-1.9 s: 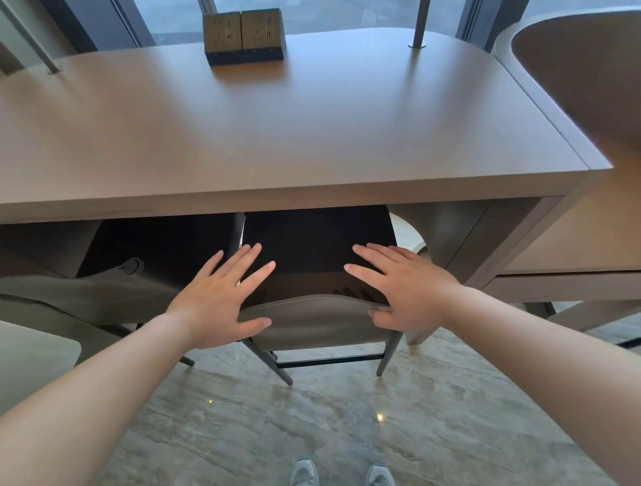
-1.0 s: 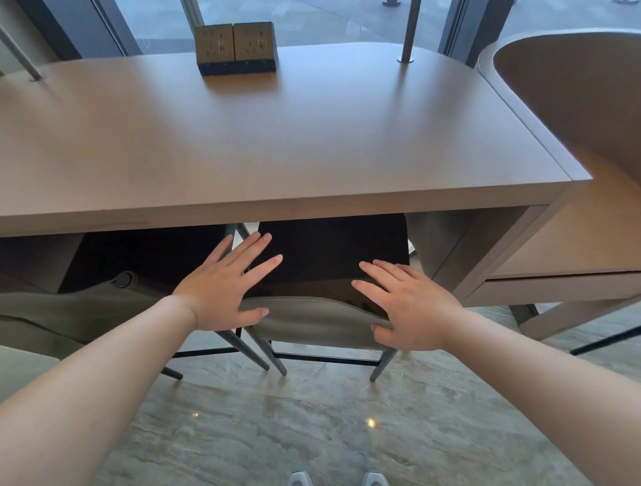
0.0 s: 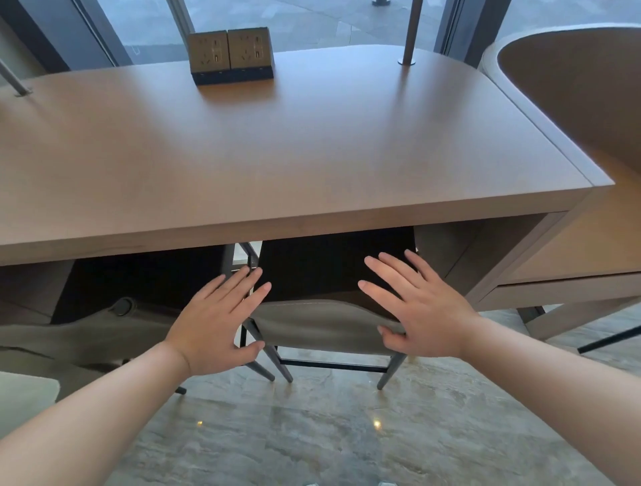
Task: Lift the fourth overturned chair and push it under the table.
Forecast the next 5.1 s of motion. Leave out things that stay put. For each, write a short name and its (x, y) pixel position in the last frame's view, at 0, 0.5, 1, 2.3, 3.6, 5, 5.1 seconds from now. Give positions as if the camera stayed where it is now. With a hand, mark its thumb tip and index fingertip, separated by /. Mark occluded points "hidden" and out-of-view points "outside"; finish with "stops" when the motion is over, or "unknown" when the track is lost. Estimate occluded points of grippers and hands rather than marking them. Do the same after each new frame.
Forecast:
grey bar chair with black seat: (329, 304) (328, 301) (325, 308) (324, 289) (265, 309) (269, 299) (274, 298)
grey bar chair with black seat: (105, 316) (105, 316) (105, 316) (105, 316) (105, 316) (25, 329) (29, 327)
left hand: (262, 339)/(265, 280) (267, 322)/(300, 278) (265, 338)/(295, 284) (272, 317)/(290, 264) (64, 352)/(89, 330) (128, 312)/(130, 295) (129, 312)/(132, 295)
right hand: (377, 325)/(362, 278) (377, 323)/(365, 280) (375, 328)/(362, 286) (381, 300)/(363, 268) (204, 317)/(198, 300) (203, 303)/(214, 274) (207, 303)/(217, 272)

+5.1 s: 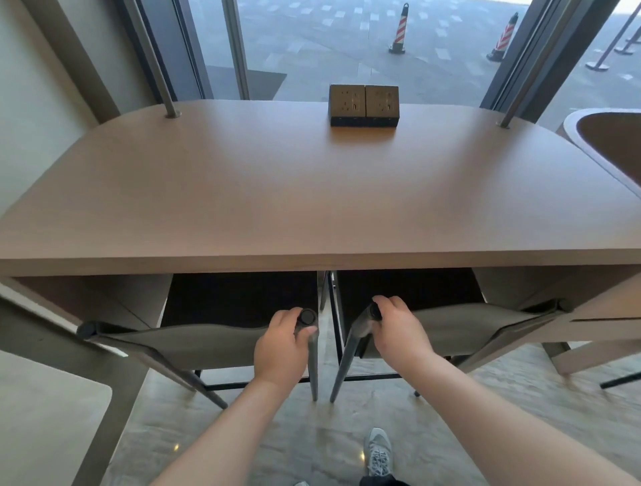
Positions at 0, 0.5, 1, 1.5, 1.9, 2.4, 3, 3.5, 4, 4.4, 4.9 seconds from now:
left hand: (307, 323)/(300, 308) (309, 327)/(298, 312) (295, 343)/(312, 315) (293, 344)/(313, 319) (293, 349)/(314, 322) (293, 353)/(314, 321) (285, 350)/(311, 325) (288, 344)/(314, 320) (317, 330)/(327, 310) (311, 285)/(324, 280) (406, 312)/(426, 312)
right hand: (377, 319)/(378, 293) (369, 317)/(370, 295) (394, 338)/(369, 309) (390, 330)/(368, 304) (385, 331)/(362, 306) (383, 348)/(364, 313) (383, 323)/(359, 295) (384, 325)/(359, 299) (376, 319)/(354, 296) (379, 296)/(373, 286) (520, 348)/(497, 336)

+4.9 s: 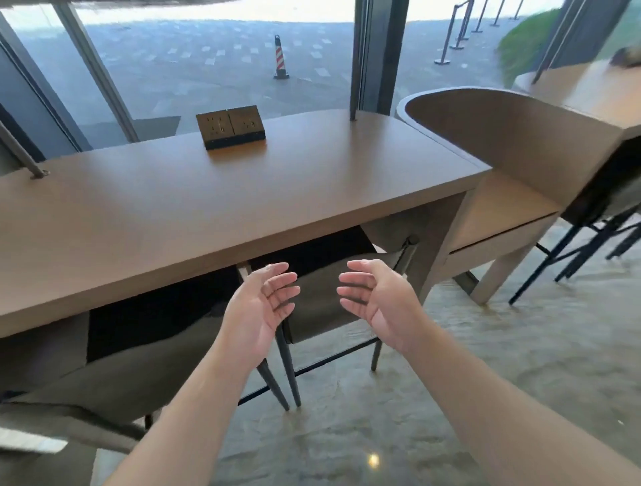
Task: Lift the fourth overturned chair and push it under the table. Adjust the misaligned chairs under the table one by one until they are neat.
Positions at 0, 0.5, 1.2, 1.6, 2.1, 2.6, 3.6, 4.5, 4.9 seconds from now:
left hand: (271, 270)/(288, 266) (579, 264)/(575, 261) outside outside outside outside outside outside outside
right hand: (361, 269)/(348, 267) outside/(630, 278) outside outside outside outside outside outside outside

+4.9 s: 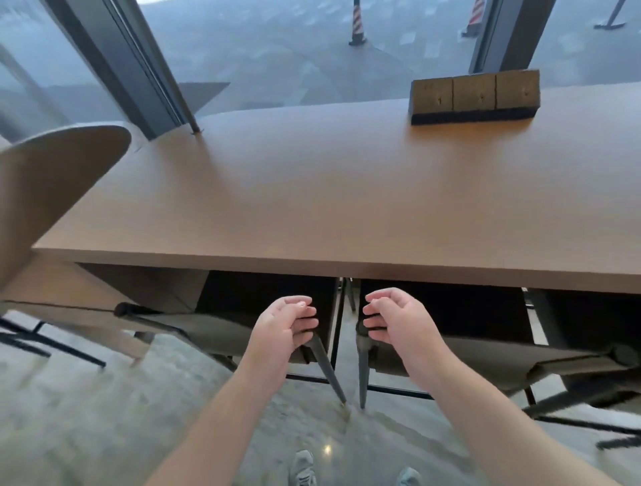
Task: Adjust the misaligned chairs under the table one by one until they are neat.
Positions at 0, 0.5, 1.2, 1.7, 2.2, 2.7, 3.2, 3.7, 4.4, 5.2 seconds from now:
grey bar chair with black seat: (235, 326) (234, 327) (238, 327) (237, 325) (237, 327) (237, 327) (237, 326) (239, 326) (236, 323) (273, 317)
grey bar chair with black seat: (461, 346) (464, 344) (461, 347) (459, 343) (455, 338) (454, 340) (453, 341) (452, 340) (446, 337) (435, 330)
left hand: (297, 306)/(310, 301) (294, 345)/(299, 323) (292, 327)/(302, 311) (297, 322)/(305, 307) (295, 325)/(305, 309) (296, 324)/(305, 307) (299, 323)/(307, 307) (285, 354)/(303, 329) (299, 335)/(307, 320) (416, 436)/(432, 424)
right hand: (377, 304)/(363, 301) (356, 329)/(348, 315) (373, 343)/(358, 332) (370, 352)/(358, 336) (359, 328)/(348, 319) (356, 329)/(348, 320) (355, 326)/(348, 319) (368, 353)/(352, 327) (348, 343)/(345, 324) (539, 437)/(513, 417)

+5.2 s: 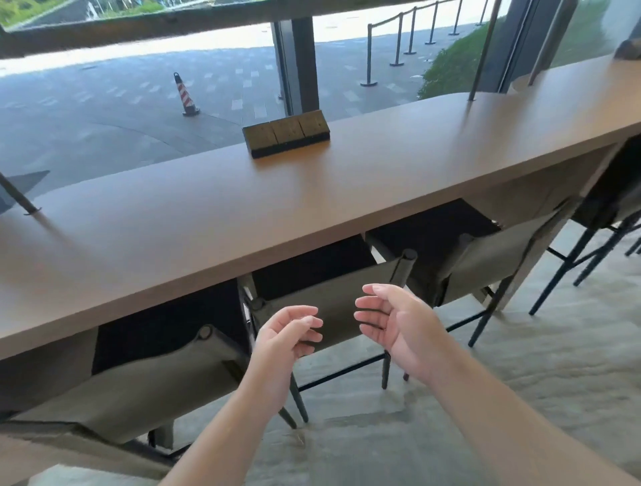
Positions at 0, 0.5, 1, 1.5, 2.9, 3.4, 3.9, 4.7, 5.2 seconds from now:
grey bar chair with black seat: (325, 291) (325, 291) (325, 291) (325, 291) (330, 306) (326, 304) (322, 303) (320, 305) (313, 306)
grey bar chair with black seat: (476, 251) (476, 251) (476, 251) (476, 251) (490, 249) (485, 246) stops
left hand: (311, 322)/(319, 314) (535, 336)/(534, 326) (488, 280)/(500, 275) (437, 271)/(434, 261) (403, 280)/(413, 258) (405, 276)/(415, 257) (403, 275)/(412, 256) (405, 273)/(413, 254) (409, 279)/(413, 254)
right hand: (373, 290)/(361, 289) (633, 330)/(611, 327) (575, 283)/(565, 280) (507, 266)/(498, 256) (485, 253)/(465, 243) (478, 244)/(458, 236) (473, 244)/(453, 238) (473, 250)/(450, 241) (469, 250)/(449, 239)

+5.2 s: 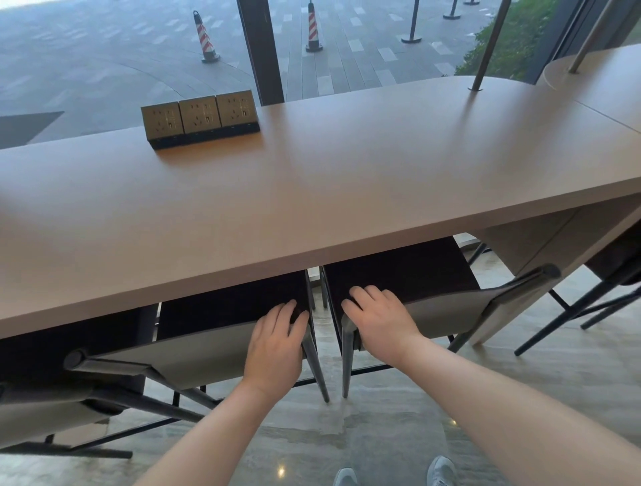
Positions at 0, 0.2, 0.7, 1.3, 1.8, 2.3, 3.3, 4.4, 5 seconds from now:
grey bar chair with black seat: (212, 336) (213, 335) (220, 322) (220, 322) hidden hidden hidden hidden hidden
left hand: (287, 352)/(300, 319) (300, 354)/(308, 327) (367, 333)/(379, 325) outside outside outside outside outside outside
right hand: (375, 327)/(353, 306) (367, 326)/(353, 302) (413, 318)/(410, 305) outside outside outside outside outside outside

